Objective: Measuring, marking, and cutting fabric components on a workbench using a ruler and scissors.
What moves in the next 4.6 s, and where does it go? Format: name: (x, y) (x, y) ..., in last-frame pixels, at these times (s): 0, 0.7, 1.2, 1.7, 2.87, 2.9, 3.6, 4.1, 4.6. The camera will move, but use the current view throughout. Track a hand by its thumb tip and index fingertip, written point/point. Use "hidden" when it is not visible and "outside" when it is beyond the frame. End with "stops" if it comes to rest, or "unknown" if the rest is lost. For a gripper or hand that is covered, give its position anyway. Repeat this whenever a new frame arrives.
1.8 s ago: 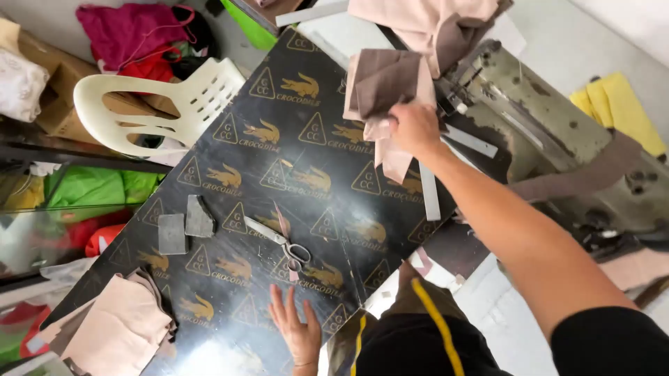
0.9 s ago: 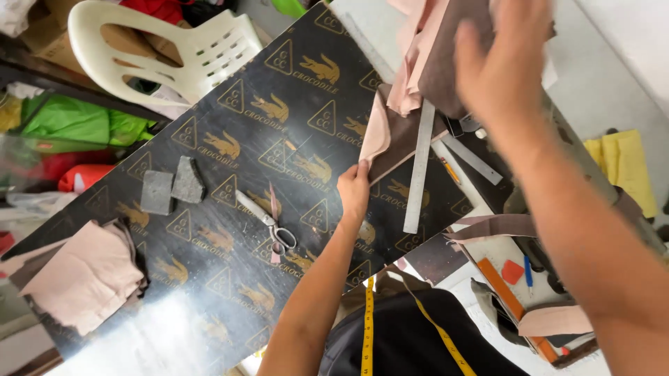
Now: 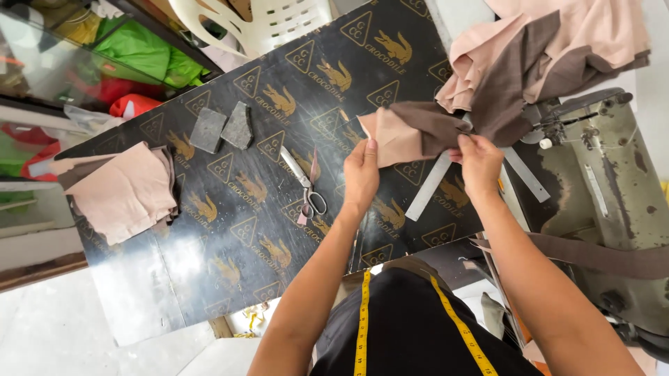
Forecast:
small pink pocket piece: (395, 139) (279, 230) (259, 238) (258, 267) (243, 241) stops
large pink fabric panel: (123, 193) (123, 193) (123, 193) (123, 193) (123, 193) (123, 193) (75, 216) (296, 285) (342, 336)
left hand: (370, 144)/(378, 145) (197, 229)/(193, 228) (238, 279)/(238, 268) (235, 313)/(238, 310) (128, 204)/(120, 194) (126, 195)/(116, 184) (55, 221)/(51, 218) (233, 370)/(238, 362) (286, 371)/(280, 361)
right hand: (460, 138)/(457, 139) (319, 227)/(312, 210) (298, 223)/(292, 210) (292, 291)/(283, 285) (280, 288)/(277, 272) (278, 289)/(274, 273) (205, 287)/(206, 274) (302, 301)/(295, 284) (375, 316)/(369, 293)

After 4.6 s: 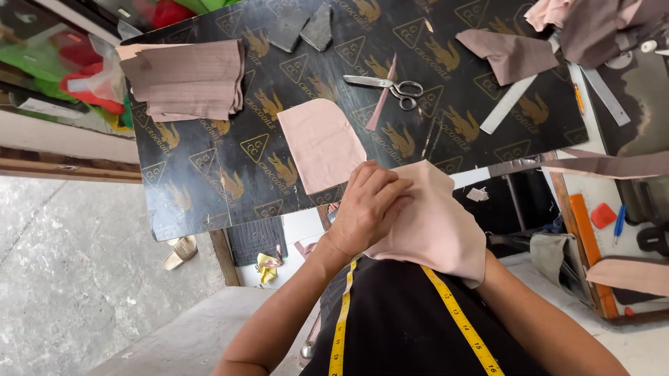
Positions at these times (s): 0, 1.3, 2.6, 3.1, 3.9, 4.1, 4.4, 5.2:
large pink fabric panel: (429, 221) (371, 238) (348, 165) (359, 199) (300, 184) (304, 180) (303, 180) (303, 169)
left hand: (412, 198)/(409, 184) (351, 248)/(354, 243) (320, 125)/(329, 118) (288, 169)/(289, 158) (288, 130)/(285, 132) (294, 137)/(286, 133) (291, 137)/(288, 137) (293, 126)/(287, 126)
right hand: (453, 218)/(446, 199) (379, 257)/(368, 246) (302, 205)/(314, 182) (382, 207)/(376, 199) (328, 205)/(338, 214) (336, 205)/(341, 215) (340, 207)/(343, 214) (336, 200)/(342, 211)

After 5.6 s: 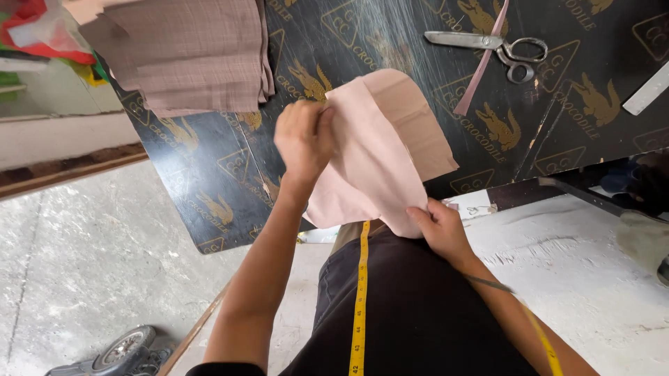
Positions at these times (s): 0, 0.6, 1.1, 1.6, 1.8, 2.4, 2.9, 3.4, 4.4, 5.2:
large pink fabric panel: (364, 162) (374, 171) (373, 171) (370, 173) (371, 170) (366, 172) (370, 171) (373, 168) (373, 168) (362, 168)
left hand: (331, 112)/(326, 115) (364, 123)/(355, 123) (335, 137)/(328, 142) (332, 137)/(322, 141) (335, 137)/(327, 140) (374, 159)/(369, 140) (359, 135)/(349, 133) (362, 133)/(354, 120) (386, 132)/(385, 122) (405, 158)/(390, 124)
right hand: (409, 210)/(418, 221) (420, 206)/(426, 221) (418, 209)/(422, 221) (422, 212)/(428, 229) (420, 212)/(424, 229) (421, 210)/(424, 226) (423, 207)/(426, 223) (426, 209)/(428, 224) (427, 208)/(437, 228) (513, 90)/(527, 57)

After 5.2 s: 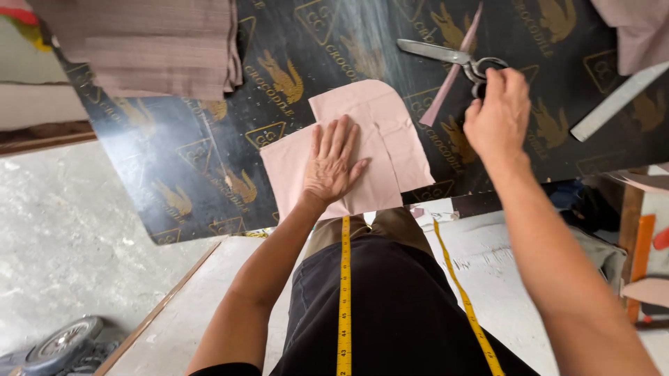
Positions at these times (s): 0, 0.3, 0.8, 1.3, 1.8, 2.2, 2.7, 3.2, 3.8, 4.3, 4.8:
metal tailor's scissors: (462, 59) (459, 62) (472, 184) (413, 206) (404, 203) (401, 195) (398, 188) (394, 174) (389, 158) (387, 150) (377, 137)
right hand: (475, 103)/(490, 72) (468, 103)/(480, 86) (455, 216)/(455, 216) (408, 248)/(417, 258) (398, 244)/(426, 251) (391, 234)/(412, 241) (384, 219)/(404, 228) (382, 204)/(404, 214) (377, 189)/(400, 200) (375, 181)/(399, 190) (367, 165)/(390, 178)

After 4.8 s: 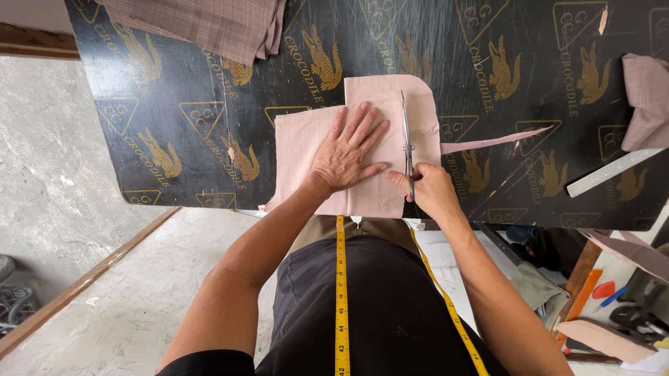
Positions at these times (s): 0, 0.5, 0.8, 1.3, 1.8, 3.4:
metal tailor's scissors: (408, 148) (449, 137) (450, 103) (442, 98) (429, 98) (478, 68)
left hand: (390, 168)/(390, 121) (389, 168)/(384, 120) (390, 167)/(383, 117) (391, 166)/(384, 117) (393, 166)/(384, 118) (369, 140)/(380, 117)
right hand: (389, 174)/(407, 191) (463, 171)/(486, 165) (464, 136)/(493, 103) (461, 131)/(492, 90) (446, 136)/(478, 91) (490, 116)/(499, 102)

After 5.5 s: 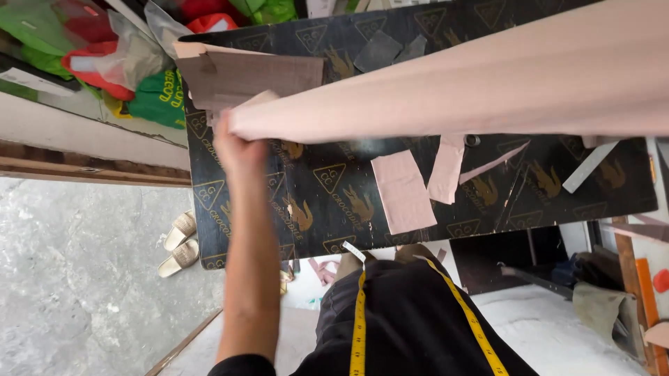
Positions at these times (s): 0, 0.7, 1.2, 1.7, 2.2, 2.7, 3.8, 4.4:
large pink fabric panel: (450, 94) (360, 192) (398, 187) (402, 177) (400, 183) (431, 166) (284, 191) (284, 191)
metal tailor's scissors: (473, 139) (473, 139) (473, 139) (473, 139) (473, 139) (473, 139) (451, 115) (467, 126)
left hand: (228, 110)/(235, 108) (242, 175)/(231, 172) (443, 216)/(435, 193) (348, 212)/(356, 222) (327, 210)/(313, 216) (458, 177)/(442, 168) (326, 175)/(318, 165) (399, 201)/(408, 188)
right hand: (661, 74)/(650, 69) (463, 170)/(464, 168) (460, 171)/(463, 172) (463, 165)/(462, 162) (457, 165)/(458, 161) (471, 151)/(467, 171) (467, 137)/(468, 124) (473, 151)/(474, 143)

